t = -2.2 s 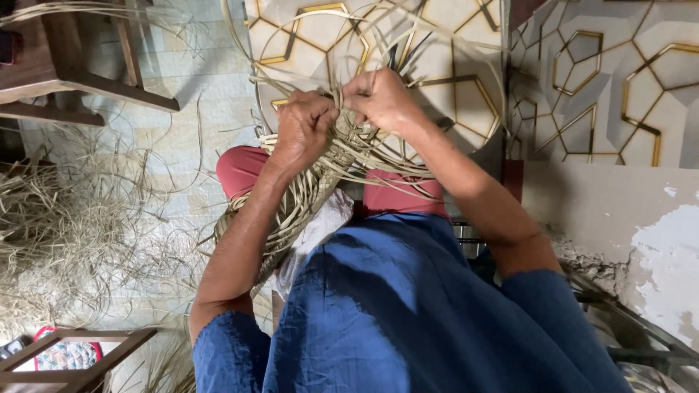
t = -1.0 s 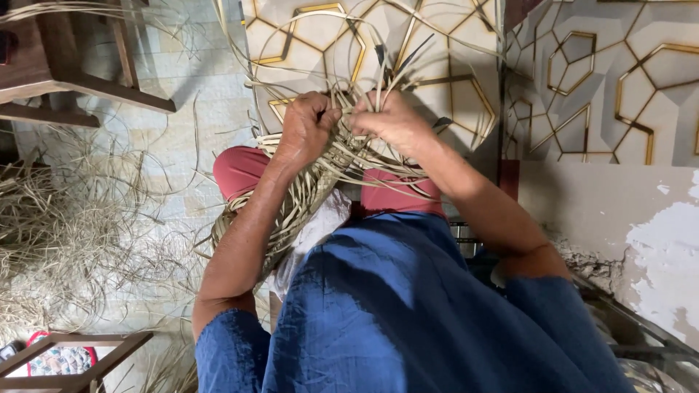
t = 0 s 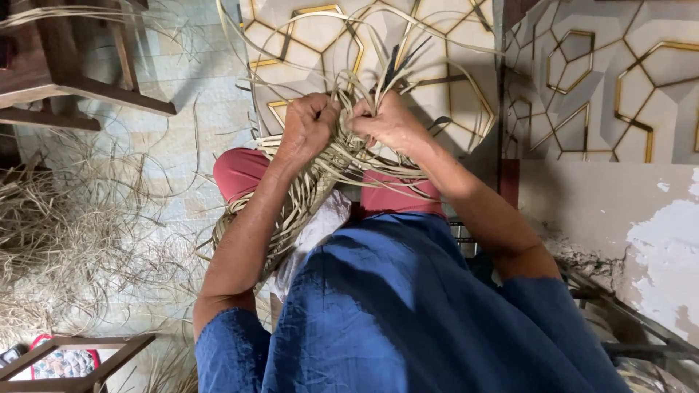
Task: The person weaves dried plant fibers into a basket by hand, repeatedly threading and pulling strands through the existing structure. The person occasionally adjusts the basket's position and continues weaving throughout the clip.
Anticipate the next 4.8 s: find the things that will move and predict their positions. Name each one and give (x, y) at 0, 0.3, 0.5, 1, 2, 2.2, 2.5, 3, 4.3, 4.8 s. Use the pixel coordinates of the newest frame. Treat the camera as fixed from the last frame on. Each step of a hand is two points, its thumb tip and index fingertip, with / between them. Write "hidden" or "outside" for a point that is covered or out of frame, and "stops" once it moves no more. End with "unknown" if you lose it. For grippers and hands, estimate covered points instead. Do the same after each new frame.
partly woven plant fiber basket: (309, 183) (311, 185) (310, 186) (314, 186) (309, 183) (307, 188) (309, 187) (286, 193) (276, 209) (271, 210)
left hand: (335, 104)/(329, 128) (342, 108)/(335, 127) (339, 102)/(336, 124) (351, 108)/(345, 120) (276, 18)/(254, 12) (287, 37)/(272, 23) (330, 105)/(338, 89) (365, 229)/(354, 234) (184, 306)/(177, 292) (196, 319)/(175, 311)
right hand: (347, 125)/(350, 127) (386, 91)/(387, 97) (532, 68)/(548, 53) (566, 77)/(535, 98) (350, 121)/(348, 102) (349, 114)/(348, 97) (350, 115)/(349, 100) (357, 104)/(359, 93) (374, 94)/(377, 87) (363, 87)/(364, 80)

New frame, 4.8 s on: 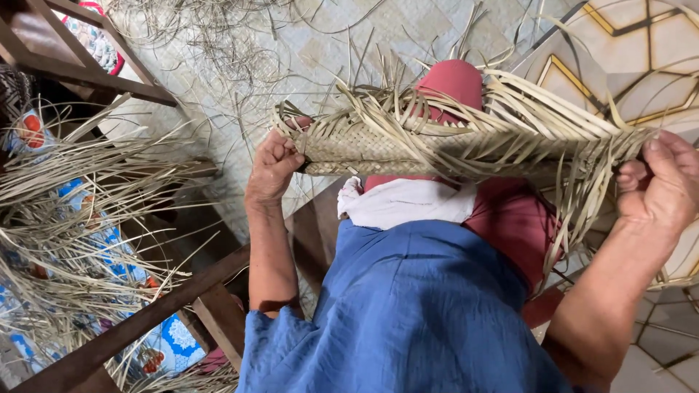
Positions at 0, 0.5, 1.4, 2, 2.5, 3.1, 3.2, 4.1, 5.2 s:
partly woven plant fiber basket: (459, 147) (460, 147) (468, 148) (477, 150) (416, 177) (480, 164) (487, 161) (544, 152) (512, 147)
left hand: (307, 159)/(302, 136) (297, 163)/(294, 116) (567, 206)/(578, 207) (344, 118)/(334, 129) (449, 153)/(458, 140) (569, 107)/(537, 122) (580, 120)/(550, 122) (685, 127)/(686, 125) (620, 117)/(619, 118)
right hand: (651, 141)/(660, 137) (658, 139)/(666, 134) (667, 136)/(674, 134) (660, 139)/(671, 136) (532, 125)/(536, 112) (559, 131)/(573, 112) (572, 127)/(586, 108) (617, 129)/(620, 127) (622, 131)/(622, 128)

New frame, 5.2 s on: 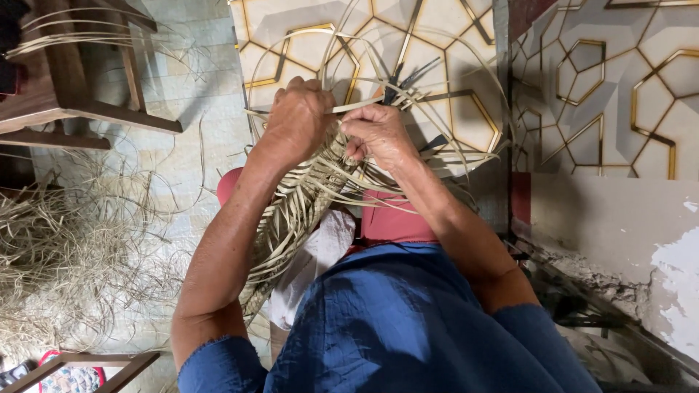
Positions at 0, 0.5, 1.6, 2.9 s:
partly woven plant fiber basket: (300, 202) (300, 217) (300, 205) (304, 210)
left hand: (331, 120)/(330, 122) (330, 149)/(329, 148) (295, 127)/(281, 124) (332, 127)/(332, 137)
right hand: (340, 126)/(341, 122) (340, 130)/(340, 123) (343, 121)/(344, 122) (354, 137)/(344, 133)

